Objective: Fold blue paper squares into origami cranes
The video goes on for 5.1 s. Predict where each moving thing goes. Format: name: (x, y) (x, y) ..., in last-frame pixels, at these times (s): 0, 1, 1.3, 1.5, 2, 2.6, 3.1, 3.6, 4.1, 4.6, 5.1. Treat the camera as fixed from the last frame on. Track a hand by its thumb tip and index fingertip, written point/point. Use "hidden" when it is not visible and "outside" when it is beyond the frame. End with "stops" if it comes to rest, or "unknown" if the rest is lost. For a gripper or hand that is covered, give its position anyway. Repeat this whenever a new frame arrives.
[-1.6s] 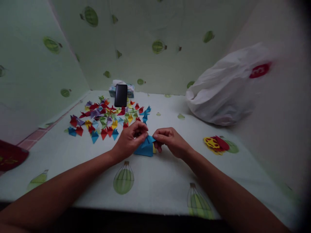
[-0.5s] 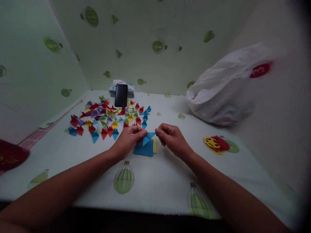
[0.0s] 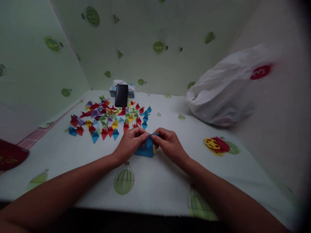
partly folded blue paper crane: (149, 140) (150, 138) (150, 141) (149, 141) (149, 142) (148, 144) (148, 146) (150, 138) (149, 138) (147, 136) (146, 135)
left hand: (152, 134)/(148, 138) (150, 132)/(147, 138) (152, 134)/(150, 137) (152, 135)/(150, 137) (152, 136)/(151, 137) (153, 136)/(149, 140) (154, 139)/(151, 142) (154, 137)/(151, 132) (151, 134)/(147, 128) (153, 140)/(149, 133) (153, 139)/(149, 134)
right hand: (149, 136)/(153, 140) (155, 134)/(153, 132) (155, 136)/(153, 134) (155, 135)/(153, 134) (154, 136)/(153, 136) (153, 137)/(155, 138) (151, 138)/(156, 143) (154, 134)/(158, 140) (154, 135)/(157, 142) (153, 135)/(155, 142) (151, 135)/(154, 142)

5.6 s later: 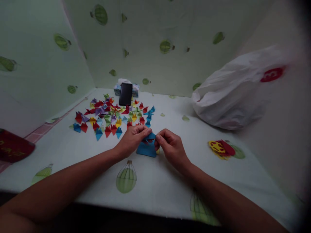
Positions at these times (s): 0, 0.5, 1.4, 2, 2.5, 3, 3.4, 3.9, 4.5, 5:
left hand: (154, 129)/(151, 137) (155, 132)/(150, 139) (153, 132)/(146, 140) (154, 135)/(148, 141) (152, 129)/(148, 135) (153, 129)/(148, 135) (154, 131)/(150, 137) (158, 141)/(155, 135) (150, 140)/(152, 140) (150, 138)/(153, 136)
right hand: (155, 135)/(158, 143) (153, 138)/(157, 145) (151, 138)/(154, 145) (154, 135)/(157, 140) (152, 136)/(156, 141) (155, 133)/(155, 140) (154, 137)/(156, 140) (156, 141)/(161, 143) (157, 143)/(160, 142) (160, 141)/(160, 140)

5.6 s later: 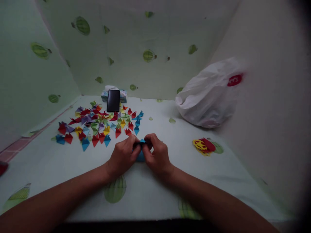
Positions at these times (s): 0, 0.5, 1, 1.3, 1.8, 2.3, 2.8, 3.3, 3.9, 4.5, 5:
left hand: (137, 144)/(138, 145) (137, 143)/(139, 146) (138, 145)/(140, 146) (138, 146)/(140, 147) (138, 138)/(140, 136) (143, 139)/(139, 143) (143, 140)/(139, 144) (143, 141)/(140, 145) (143, 140)/(142, 140) stops

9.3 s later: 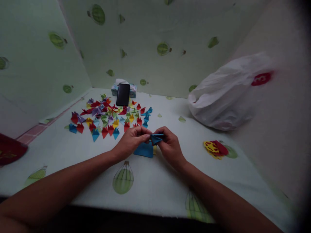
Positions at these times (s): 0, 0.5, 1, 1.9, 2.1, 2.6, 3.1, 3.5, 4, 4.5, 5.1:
partly folded blue paper crane: (156, 138) (155, 140) (156, 140) (154, 136) (154, 137) (153, 141) (153, 143) (153, 144) (152, 139) (151, 134) (153, 135)
right hand: (155, 139)/(155, 137) (156, 140)/(154, 140) (157, 140)/(153, 140) (153, 136)/(156, 130) (155, 138)/(154, 131) (151, 139)/(152, 130) (151, 141)/(152, 130) (151, 145)/(150, 130) (154, 139)/(153, 128) (155, 134)/(155, 135) (154, 135)/(154, 137)

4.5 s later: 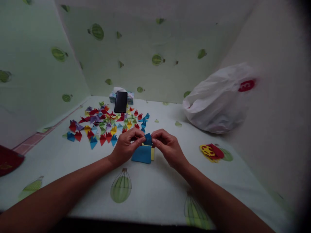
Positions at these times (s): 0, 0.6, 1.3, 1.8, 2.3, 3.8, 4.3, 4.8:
partly folded blue paper crane: (148, 139) (149, 140) (149, 143) (149, 146) (147, 147) (148, 149) (146, 145) (148, 146)
left hand: (146, 137)/(144, 140) (146, 139)/(144, 142) (150, 140)/(148, 139) (149, 142)/(148, 143) (147, 141)/(145, 143) (149, 148)/(148, 149) (146, 144)/(145, 144) (148, 145)/(147, 144)
right hand: (151, 139)/(152, 140) (151, 140)/(151, 143) (149, 141)/(150, 144) (148, 142)/(150, 146) (146, 145)/(148, 146) (147, 145)/(152, 148) (146, 147)/(148, 147) (149, 143)/(151, 147)

